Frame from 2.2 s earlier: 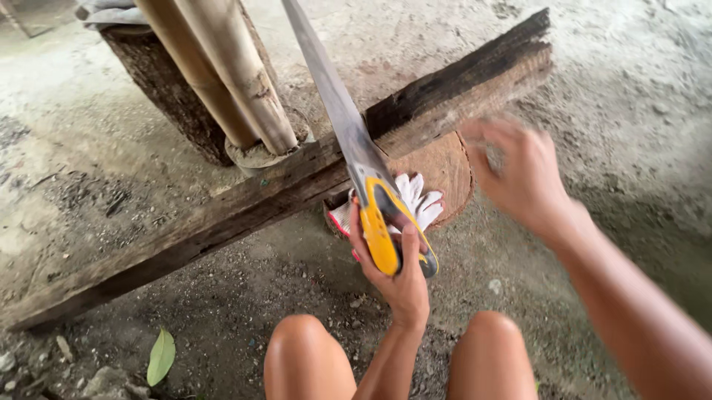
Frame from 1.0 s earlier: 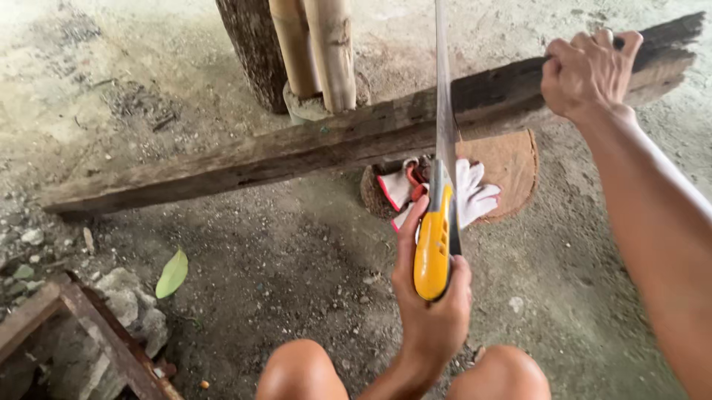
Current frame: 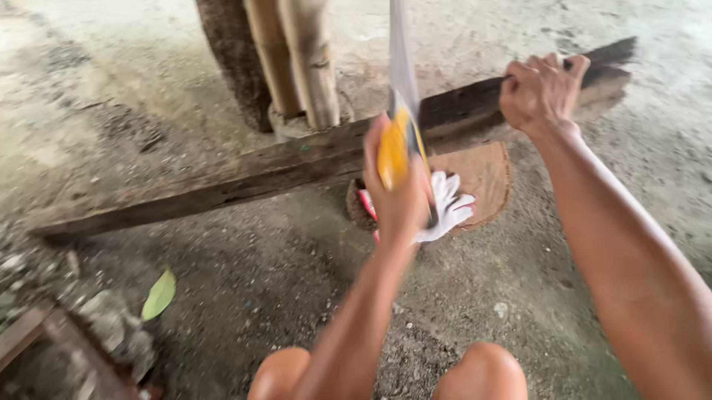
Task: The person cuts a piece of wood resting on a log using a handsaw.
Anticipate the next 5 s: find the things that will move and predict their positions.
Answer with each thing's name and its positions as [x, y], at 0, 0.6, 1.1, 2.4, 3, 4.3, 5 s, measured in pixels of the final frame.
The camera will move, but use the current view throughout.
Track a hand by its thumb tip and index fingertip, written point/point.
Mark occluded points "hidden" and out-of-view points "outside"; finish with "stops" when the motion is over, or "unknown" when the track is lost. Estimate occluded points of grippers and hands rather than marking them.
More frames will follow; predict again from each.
handsaw with yellow and black handle: [403, 98] [408, 92] [406, 92] [416, 93] [420, 74] [422, 98] [414, 122]
long dark wooden beam: [343, 153] [347, 151] [347, 155] [358, 156] [360, 144] [360, 156] [351, 156]
left hand: [408, 162]/[382, 122] [409, 149]/[384, 106] [412, 133]/[388, 87] [419, 141]/[397, 99] [440, 133]/[413, 84] [438, 161]/[412, 113] [422, 195]/[398, 144]

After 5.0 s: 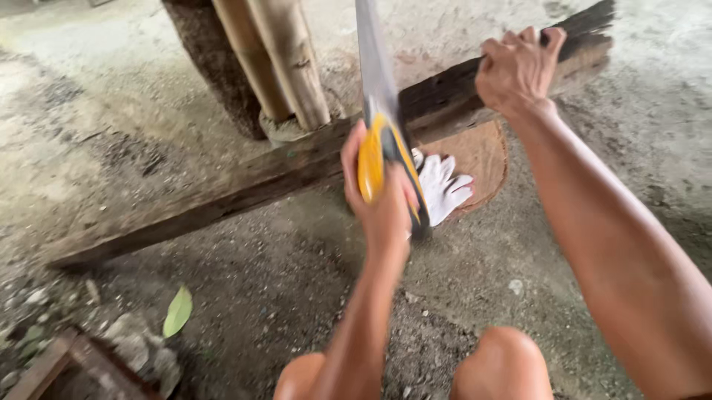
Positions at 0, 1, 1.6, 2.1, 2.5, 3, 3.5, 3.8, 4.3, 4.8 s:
handsaw with yellow and black handle: [380, 106] [391, 122] [381, 113] [372, 102] [377, 137] [395, 150] [401, 167] [392, 83] [401, 137] [403, 165]
long dark wooden beam: [337, 150] [334, 141] [339, 142] [335, 155] [349, 145] [353, 147] [346, 150] [342, 145] [350, 149] [348, 150]
left hand: [400, 175]/[369, 129] [411, 194]/[382, 146] [395, 201]/[368, 154] [383, 168]/[357, 119] [405, 218]/[376, 171] [425, 208]/[392, 157] [428, 255]/[395, 200] [410, 142]/[387, 93] [431, 201]/[400, 156] [430, 249]/[399, 197]
right hand: [496, 49]/[494, 57] [448, 88]/[462, 48] [467, 119]/[456, 47] [472, 125]/[470, 60] [476, 123]/[479, 58] [478, 132]/[480, 66] [486, 126]/[483, 70] [479, 129]/[484, 70] [479, 135]/[477, 67] [488, 138]/[482, 77]

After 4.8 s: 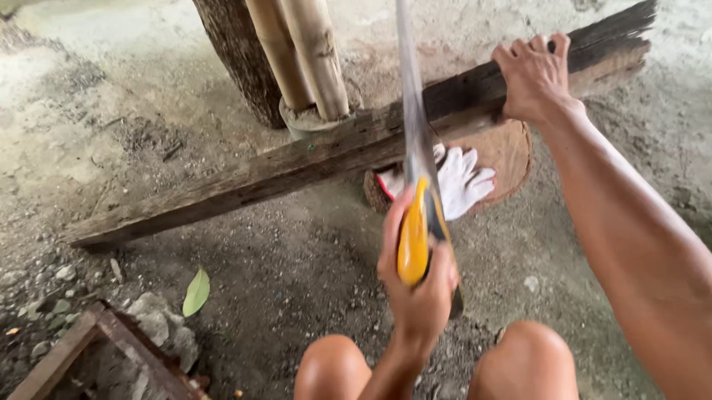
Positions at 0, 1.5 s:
handsaw with yellow and black handle: [418, 150] [417, 77]
left hand: [442, 233]/[413, 181] [437, 155]/[412, 113]
right hand: [503, 129]/[500, 66] [507, 116]/[507, 53]

